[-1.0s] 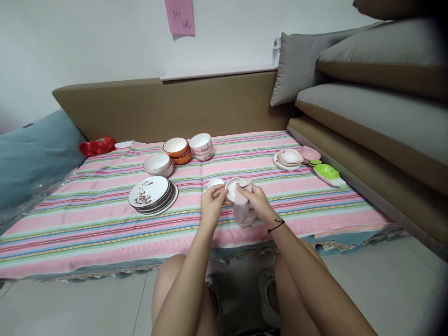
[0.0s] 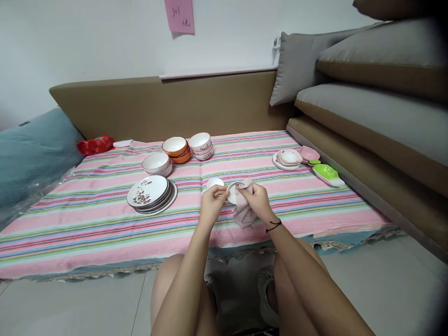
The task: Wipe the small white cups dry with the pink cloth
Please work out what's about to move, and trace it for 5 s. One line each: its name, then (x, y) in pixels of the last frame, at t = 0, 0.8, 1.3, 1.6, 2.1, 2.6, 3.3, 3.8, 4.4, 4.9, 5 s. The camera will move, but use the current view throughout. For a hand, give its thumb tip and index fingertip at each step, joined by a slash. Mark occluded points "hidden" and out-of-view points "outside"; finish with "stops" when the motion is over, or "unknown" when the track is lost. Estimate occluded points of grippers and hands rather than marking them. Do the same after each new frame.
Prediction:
small white cup: (234, 192) (237, 193) (235, 191) (239, 191) (236, 186) (236, 197) (235, 193) (235, 189) (229, 188) (230, 189) (226, 187)
left hand: (234, 192)/(229, 190) (240, 193)/(237, 193) (235, 190)/(232, 189) (238, 193)/(235, 189) (235, 190)/(228, 184) (235, 191)/(233, 194) (235, 189)/(234, 187) (233, 190)/(229, 186) (229, 197)/(228, 185) (227, 195)/(229, 187) (224, 195)/(226, 186)
right hand: (238, 187)/(243, 193) (242, 183)/(243, 191) (235, 191)/(237, 185) (233, 191)/(238, 189) (235, 190)/(240, 190) (236, 191)/(246, 198) (237, 191)/(241, 195) (232, 193)/(233, 190) (234, 193)/(234, 188) (236, 189)/(241, 195) (234, 190)/(236, 190)

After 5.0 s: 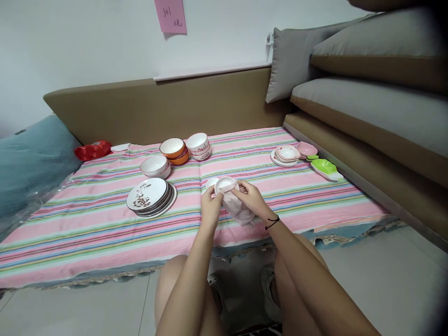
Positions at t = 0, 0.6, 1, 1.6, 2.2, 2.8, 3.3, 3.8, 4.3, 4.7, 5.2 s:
left hand: (223, 195)/(224, 186) (230, 193)/(222, 189) (234, 197)/(229, 191) (228, 193)/(224, 188) (225, 191)/(225, 189) (228, 190)/(223, 193) (230, 192)/(224, 193) (226, 190)/(225, 193) (226, 190)/(225, 193) (225, 188)/(226, 193) (229, 184)/(229, 186)
right hand: (233, 189)/(235, 189) (234, 188)/(235, 191) (235, 187)/(233, 184) (233, 190)/(235, 191) (232, 194)/(234, 196) (232, 193)/(240, 198) stops

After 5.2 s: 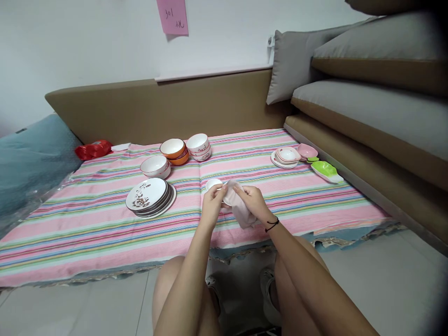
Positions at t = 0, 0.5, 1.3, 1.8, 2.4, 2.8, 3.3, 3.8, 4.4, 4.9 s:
small white cup: (229, 195) (231, 196) (233, 197) (232, 188) (230, 188) (233, 191) (233, 192) (232, 196) (229, 196) (229, 205)
left hand: (229, 185)/(229, 187) (230, 187)/(228, 190) (232, 188)/(232, 188) (231, 189)/(226, 187) (232, 193)/(226, 184) (230, 190)/(229, 184) (229, 195)/(233, 192) (239, 196)/(233, 196) (225, 188)/(225, 197) (225, 184)/(224, 203)
right hand: (235, 188)/(242, 198) (235, 190)/(239, 191) (237, 188)/(245, 198) (237, 189)/(239, 193) (240, 184)/(247, 195) (234, 190)/(243, 196) (239, 186)/(236, 179) (235, 191)/(237, 178) (232, 191)/(236, 198) (233, 196)/(235, 201)

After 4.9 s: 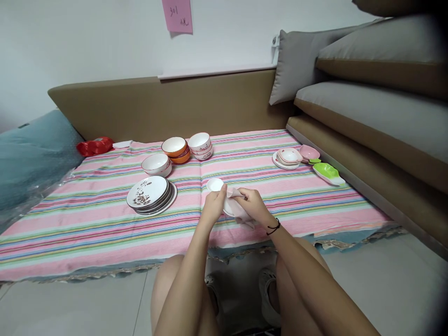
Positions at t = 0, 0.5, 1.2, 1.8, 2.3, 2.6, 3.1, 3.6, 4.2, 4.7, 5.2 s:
small white cup: (230, 204) (233, 194) (234, 191) (233, 187) (232, 191) (233, 188) (232, 188) (229, 186) (225, 192) (208, 187) (209, 185)
pink cloth: (239, 205) (241, 203) (241, 201) (240, 199) (239, 201) (239, 203) (241, 202) (243, 200) (250, 181) (279, 180) (269, 182)
left hand: (227, 184)/(225, 203) (230, 183)/(228, 193) (230, 185)/(228, 192) (230, 193)/(232, 193) (226, 191)/(229, 195) (225, 189)/(226, 198) (228, 189)/(226, 195) (221, 187)/(222, 191) (234, 195)/(234, 193) (218, 188)/(215, 186) (217, 188)/(217, 186)
right hand: (235, 196)/(236, 201) (241, 188)/(245, 194) (239, 187)/(243, 193) (238, 187)/(241, 190) (242, 183)/(244, 194) (243, 182)/(239, 181) (245, 182)/(243, 181) (249, 177)/(238, 176) (269, 170)/(253, 171) (300, 169)/(296, 165) (267, 171)/(256, 181)

